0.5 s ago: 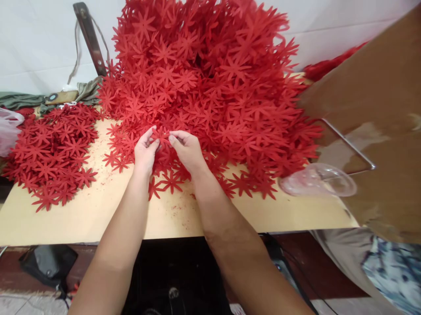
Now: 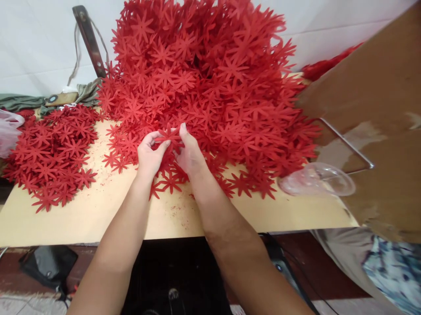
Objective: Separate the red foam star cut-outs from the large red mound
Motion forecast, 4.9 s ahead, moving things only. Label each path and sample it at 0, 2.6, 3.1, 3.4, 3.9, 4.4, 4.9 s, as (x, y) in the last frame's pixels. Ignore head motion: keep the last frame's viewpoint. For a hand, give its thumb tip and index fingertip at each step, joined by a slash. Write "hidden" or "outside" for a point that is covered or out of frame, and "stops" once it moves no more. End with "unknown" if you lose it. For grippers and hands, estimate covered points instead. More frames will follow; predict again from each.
stack of red foam stars: (168, 136) (139, 153) (142, 153) (145, 151) (143, 152) (145, 152) (156, 148)
right hand: (181, 123)/(166, 132) (134, 155)/(133, 141) (136, 150)/(141, 136) (142, 149)/(149, 132) (141, 151)/(144, 136) (144, 153)/(145, 137) (158, 138)/(158, 125)

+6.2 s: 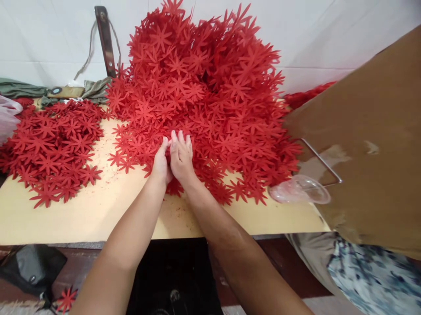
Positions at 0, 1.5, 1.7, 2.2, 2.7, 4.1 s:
stack of red foam stars: (169, 149) (183, 141) (181, 143) (198, 140) (197, 141) (192, 142)
red foam star cut-out: hidden hidden hidden (185, 203) (128, 181) (115, 184)
left hand: (165, 137)/(180, 132) (175, 142)/(173, 143) (168, 141)/(166, 141) (178, 197)/(177, 195) (124, 180)/(123, 176) (186, 148)/(183, 153)
right hand: (172, 142)/(171, 132) (194, 132)/(190, 139) (201, 129)/(196, 136) (201, 135)/(207, 138) (202, 128)/(200, 145) unknown

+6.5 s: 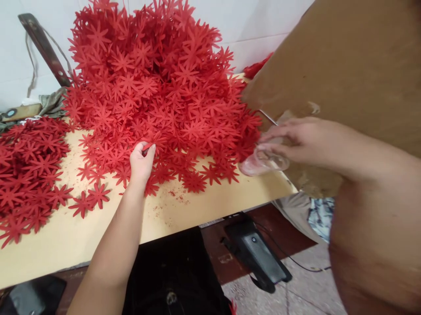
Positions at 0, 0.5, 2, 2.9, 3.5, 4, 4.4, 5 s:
stack of red foam stars: (151, 140) (157, 141) (150, 146) (160, 140) (155, 144) (155, 142) (157, 147) (158, 142)
left hand: (155, 146)/(153, 148) (155, 143)/(159, 149) (138, 142)/(136, 145) (149, 144)/(145, 142) (152, 143)/(150, 149) (149, 144)/(147, 151) (155, 144)/(147, 157) (150, 145)/(148, 141)
right hand: (240, 151)/(252, 151) (153, 146)/(159, 148) (157, 146)/(161, 144) (172, 136)/(174, 135) (156, 153)/(154, 153) (164, 141)/(165, 142) (159, 149)/(159, 149) (163, 140)/(168, 149)

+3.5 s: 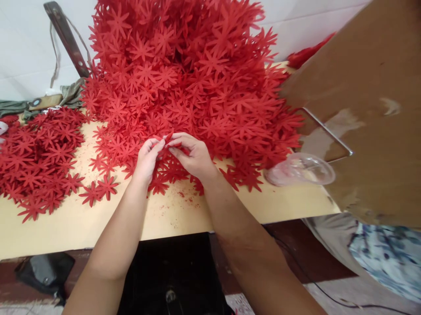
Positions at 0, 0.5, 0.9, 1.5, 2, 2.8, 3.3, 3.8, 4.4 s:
stack of red foam stars: (167, 140) (168, 138) (169, 143) (171, 138) (169, 141) (170, 138) (165, 139) (171, 144) (174, 145)
left hand: (164, 139)/(161, 144) (161, 139)/(159, 146) (168, 140)/(158, 152) (162, 140)/(160, 136) (174, 143)/(173, 144) (169, 142)/(167, 146) (154, 140)/(149, 133) (166, 140)/(161, 146) (165, 147)/(160, 140)
right hand: (167, 149)/(166, 149) (177, 137)/(178, 138) (171, 145)/(171, 145) (177, 136)/(182, 146) (164, 146)/(170, 154) (172, 140)/(174, 153) (169, 141)/(176, 148) (180, 135)/(181, 153) (187, 133)/(187, 141)

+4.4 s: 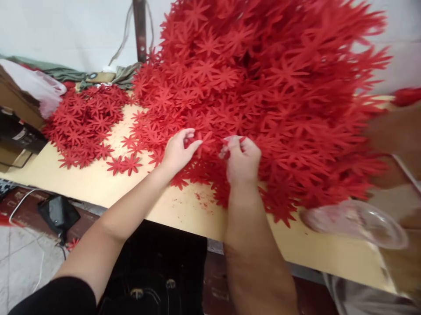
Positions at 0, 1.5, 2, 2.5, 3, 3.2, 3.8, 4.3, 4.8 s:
stack of red foam stars: (209, 143) (161, 161) (188, 146) (201, 139) (207, 141) (204, 139) (195, 138) (196, 139) (192, 142)
red foam star cut-out: (116, 165) (129, 171) hidden hidden hidden hidden hidden hidden hidden
red foam star cut-out: (132, 163) (142, 165) hidden hidden hidden hidden hidden hidden hidden
left hand: (199, 142)/(197, 134) (138, 164)/(142, 152) (180, 144)/(183, 136) (207, 154)/(201, 143) (190, 146)/(187, 144) (185, 144)/(186, 144) (196, 136)/(190, 146) (197, 143)/(190, 146) (192, 139)/(184, 143)
right hand: (229, 133)/(225, 142) (160, 166)/(161, 155) (194, 142)/(198, 149) (207, 134)/(197, 148) (226, 132)/(224, 139) (220, 131)/(220, 142) (195, 144)/(192, 145) (198, 141)/(196, 152) (195, 145)/(194, 151)

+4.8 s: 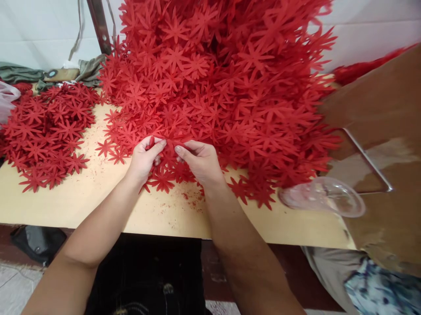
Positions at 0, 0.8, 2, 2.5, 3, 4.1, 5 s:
left hand: (170, 141)/(163, 146) (168, 141)/(161, 145) (180, 155)/(177, 155) (178, 153)/(177, 153) (171, 144)/(165, 149) (177, 147)/(169, 147) (175, 149)/(168, 150)
right hand: (173, 148)/(174, 153) (189, 136)/(203, 154) (184, 143)/(178, 147) (183, 143)/(186, 150) (181, 141)/(187, 143) (179, 144)/(178, 147) (175, 150)/(176, 142)

